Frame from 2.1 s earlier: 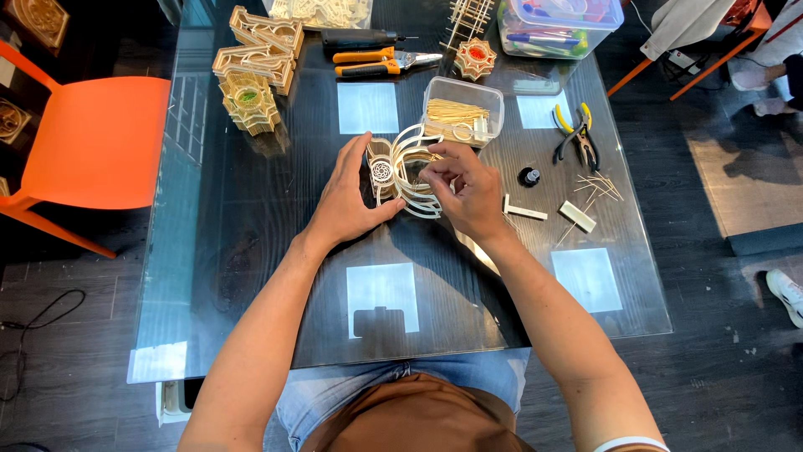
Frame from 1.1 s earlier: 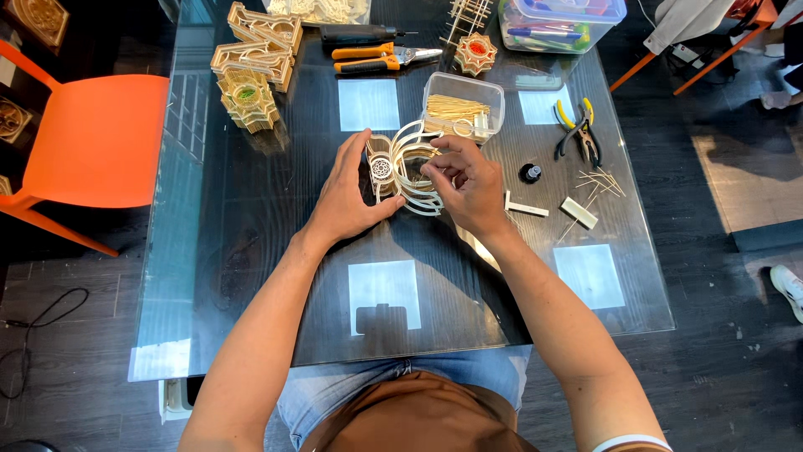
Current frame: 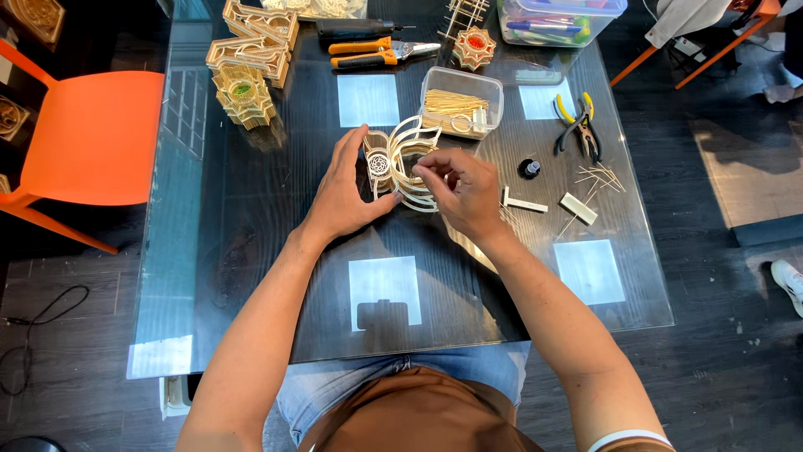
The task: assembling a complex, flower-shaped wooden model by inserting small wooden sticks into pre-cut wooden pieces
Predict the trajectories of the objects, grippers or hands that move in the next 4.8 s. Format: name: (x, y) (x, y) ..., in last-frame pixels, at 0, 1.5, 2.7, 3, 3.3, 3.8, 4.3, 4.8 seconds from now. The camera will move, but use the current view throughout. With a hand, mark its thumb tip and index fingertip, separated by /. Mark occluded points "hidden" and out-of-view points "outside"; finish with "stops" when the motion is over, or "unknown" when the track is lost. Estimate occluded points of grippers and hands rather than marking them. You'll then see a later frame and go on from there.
thin wooden stick: hidden hidden hidden (496, 208) (505, 193) (447, 150) (430, 150) (431, 148)
right hand: (416, 166)/(420, 162) (413, 172)/(415, 171) (496, 225)/(503, 206) (504, 223)/(503, 211) (507, 207)/(506, 193) (440, 163)/(455, 122) (436, 162)/(441, 132) (435, 161)/(440, 132)

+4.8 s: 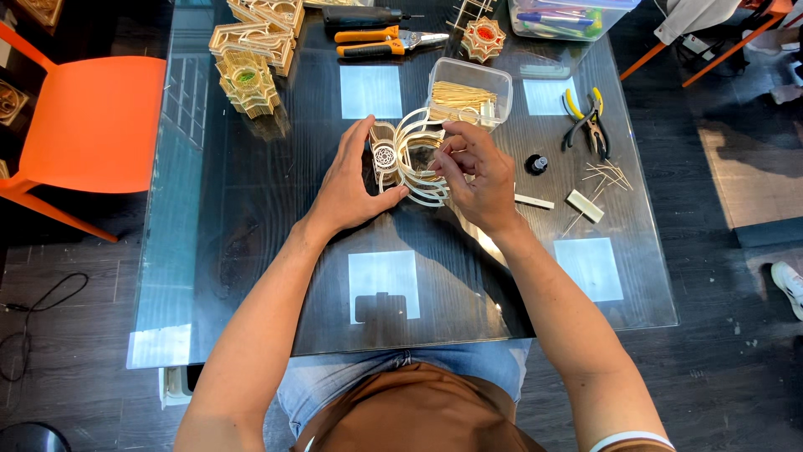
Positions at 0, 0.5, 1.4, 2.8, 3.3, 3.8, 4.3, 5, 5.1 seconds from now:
thin wooden stick: (439, 142) (437, 144) (617, 124) hidden hidden hidden hidden hidden hidden
right hand: (442, 155)/(448, 126) (439, 158)/(442, 126) (612, 123)/(624, 101) (541, 227)/(543, 219) (521, 213)/(521, 208) (513, 213)/(510, 209) (494, 222)/(502, 208) (510, 217)/(509, 219) (511, 214)/(509, 217)

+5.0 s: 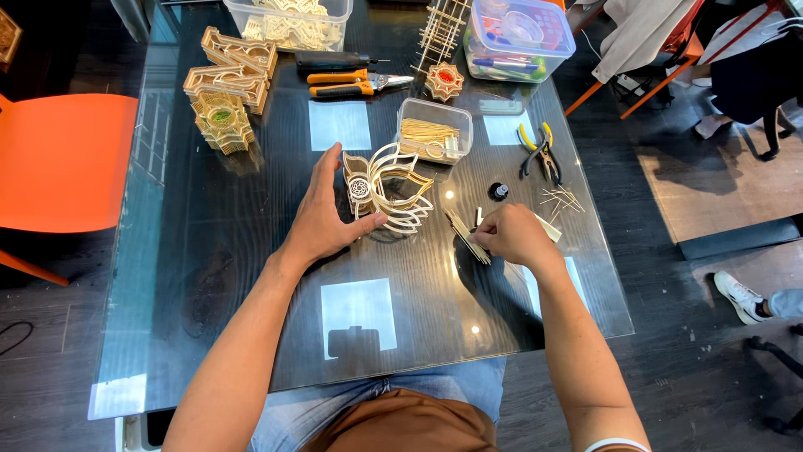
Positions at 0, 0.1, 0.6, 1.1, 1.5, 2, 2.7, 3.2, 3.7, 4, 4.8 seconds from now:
thin wooden stick: (472, 235) (473, 233) (432, 176) (406, 184) (401, 188) (397, 191) (396, 202) stops
left hand: (387, 219)/(337, 144) (386, 218)/(337, 143) (389, 230)/(360, 157) (379, 231)/(361, 164) stops
right hand: (479, 240)/(478, 243) (479, 238)/(477, 240) (428, 192)/(442, 143) (407, 192)/(413, 170) (403, 197)/(408, 177) (398, 192)/(401, 182) (397, 204)/(398, 201) stops

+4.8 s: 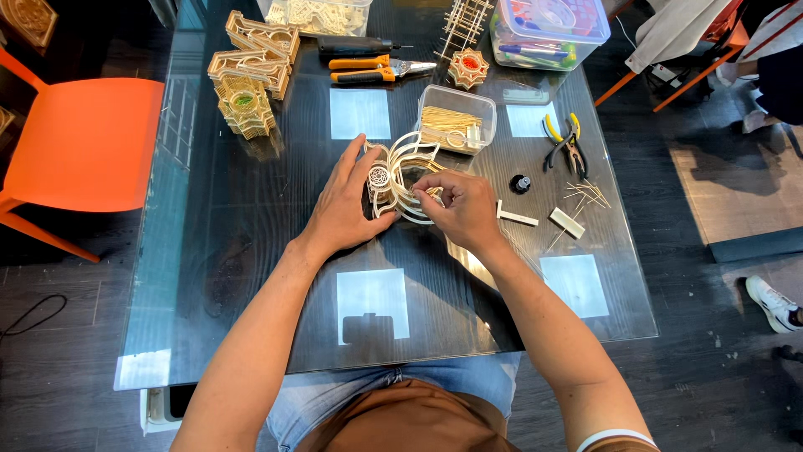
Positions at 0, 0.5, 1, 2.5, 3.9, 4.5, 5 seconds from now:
thin wooden stick: (414, 188) (412, 188) (414, 189) (457, 189) (458, 173) (422, 173) (423, 172)
right hand: (420, 195)/(420, 192) (419, 195)/(421, 192) (418, 196)/(420, 191) (462, 187)/(462, 182) (452, 191)/(464, 151) (419, 182)/(429, 172) (420, 179)/(430, 171)

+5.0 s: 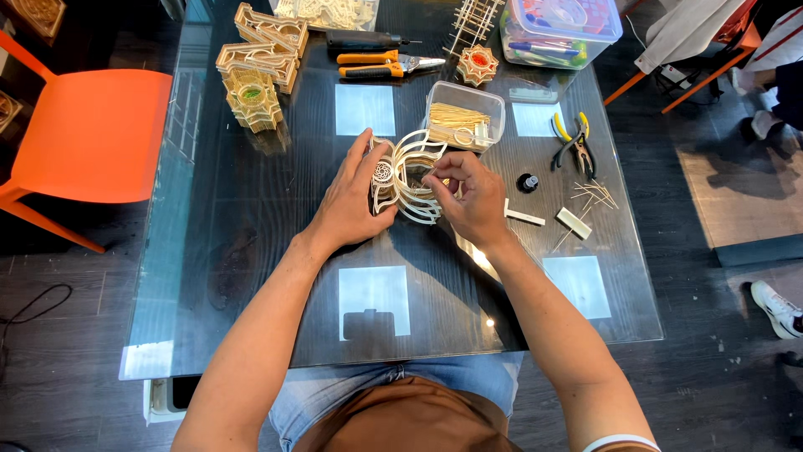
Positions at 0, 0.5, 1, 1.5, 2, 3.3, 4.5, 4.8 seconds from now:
thin wooden stick: (430, 169) (419, 180) (414, 186) (416, 185) (414, 186) hidden hidden hidden
right hand: (427, 177)/(437, 168) (417, 184)/(420, 179) (418, 190)/(419, 189) (417, 189)/(418, 188) (418, 191)/(419, 188) (498, 230)/(511, 224) (494, 229)/(500, 213) (500, 226)/(500, 213)

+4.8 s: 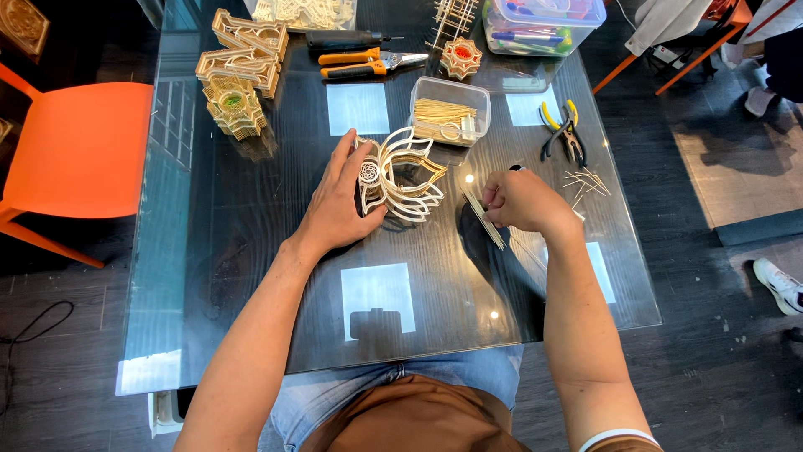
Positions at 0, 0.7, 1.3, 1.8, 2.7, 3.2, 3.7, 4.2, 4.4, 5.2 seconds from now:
thin wooden stick: (487, 210) (427, 160) (413, 166) (410, 168) (404, 184) stops
right hand: (492, 220)/(491, 207) (423, 177)/(435, 141) (414, 180)/(419, 154) (415, 176)/(417, 162) (405, 187)/(408, 190) stops

